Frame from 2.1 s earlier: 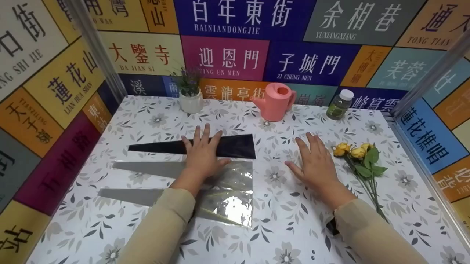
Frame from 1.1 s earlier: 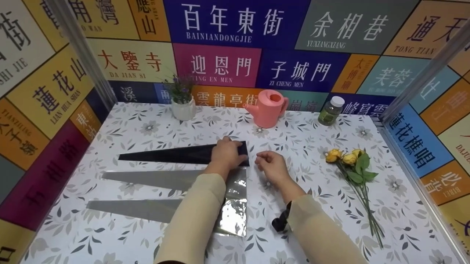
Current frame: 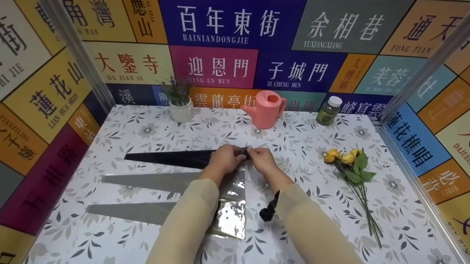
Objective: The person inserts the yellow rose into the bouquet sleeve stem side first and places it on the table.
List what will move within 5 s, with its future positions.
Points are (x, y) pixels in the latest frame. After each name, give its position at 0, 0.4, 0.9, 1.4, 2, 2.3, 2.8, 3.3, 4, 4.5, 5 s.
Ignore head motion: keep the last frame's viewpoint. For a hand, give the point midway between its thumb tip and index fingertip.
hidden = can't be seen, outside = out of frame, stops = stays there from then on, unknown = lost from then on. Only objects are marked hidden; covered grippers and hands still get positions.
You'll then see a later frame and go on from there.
left hand: (249, 151) (249, 147) (251, 142) (251, 137) (247, 138) (248, 144) (247, 147) stops
right hand: (251, 149) (254, 148) (253, 151) (252, 151) (255, 148) (260, 150) (257, 154) (258, 155) (319, 150) (365, 187) (364, 187)

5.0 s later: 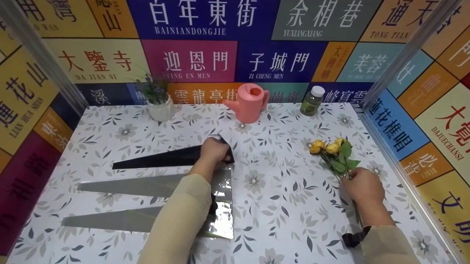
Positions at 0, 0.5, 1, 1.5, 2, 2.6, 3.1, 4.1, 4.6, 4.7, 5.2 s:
black bouquet sleeve: (178, 157) (178, 157) (180, 157) (181, 156) (180, 157) (184, 157) (188, 158) (190, 156) (189, 156) (188, 156) (184, 154)
yellow rose: (344, 172) (344, 172) (338, 150) (295, 120) (262, 124) (255, 129) (252, 132) (244, 136) (239, 137) stops
left hand: (229, 145) (230, 146) (234, 144) (235, 144) (233, 145) (236, 143) (237, 137) (243, 130) (241, 130) stops
right hand: (348, 175) (353, 171) (339, 148) (292, 119) (264, 121) (259, 122) (258, 125) (251, 134) (265, 122) (269, 119) (265, 123)

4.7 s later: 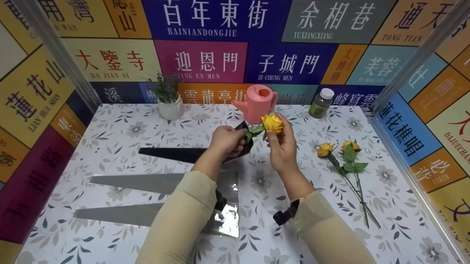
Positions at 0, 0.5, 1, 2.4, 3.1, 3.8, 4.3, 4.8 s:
black bouquet sleeve: (197, 154) (193, 152) (193, 149) (196, 150) (197, 149) (194, 151) (188, 152) (185, 152)
yellow rose: (247, 136) (244, 138) (243, 140) (244, 146) (241, 147) (227, 149) (221, 150) (218, 150)
left hand: (249, 130) (246, 131) (245, 134) (253, 136) (250, 128) (213, 146) (208, 146) (199, 148)
right hand: (277, 119) (273, 124) (270, 129) (259, 140) (258, 141) (260, 140) (251, 149) (250, 152)

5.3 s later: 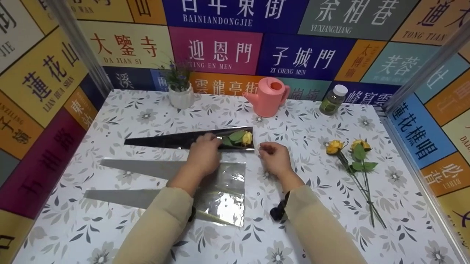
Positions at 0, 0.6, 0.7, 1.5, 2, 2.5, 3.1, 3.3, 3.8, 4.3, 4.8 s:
gray bouquet sleeve: (173, 170) (180, 171) (181, 171) (191, 173) (192, 171) (193, 172) stops
left hand: (225, 145) (239, 177) (239, 174) (255, 162) (256, 164) (253, 163) (257, 164) (257, 166) (249, 163) (250, 160) (250, 159)
right hand: (265, 145) (264, 163) (261, 166) (256, 169) (258, 175) (257, 170) (262, 169) (261, 169) (263, 163) (291, 153) (357, 162)

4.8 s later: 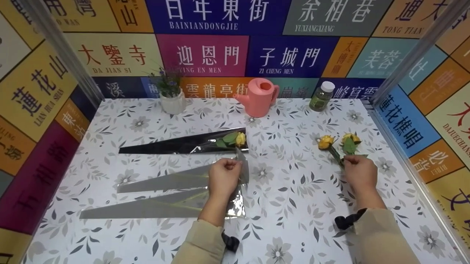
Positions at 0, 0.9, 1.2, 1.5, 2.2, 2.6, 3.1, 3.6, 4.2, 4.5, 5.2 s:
yellow rose: (344, 166) (330, 150) (305, 149) (295, 142) (276, 150) (267, 155) (259, 158) (253, 161) (249, 162) stops
right hand: (348, 155) (335, 145) (310, 141) (300, 136) (286, 145) (278, 149) (271, 151) (264, 155) (258, 156) (257, 155) (285, 149)

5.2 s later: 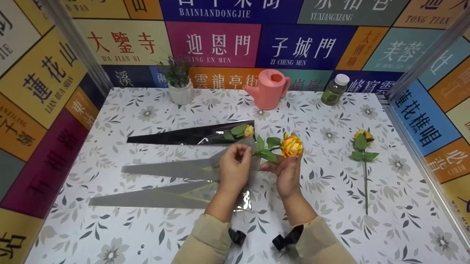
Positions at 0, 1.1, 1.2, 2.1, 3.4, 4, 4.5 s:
right hand: (295, 143) (291, 146) (291, 147) (290, 151) (283, 149) (274, 154) (268, 155)

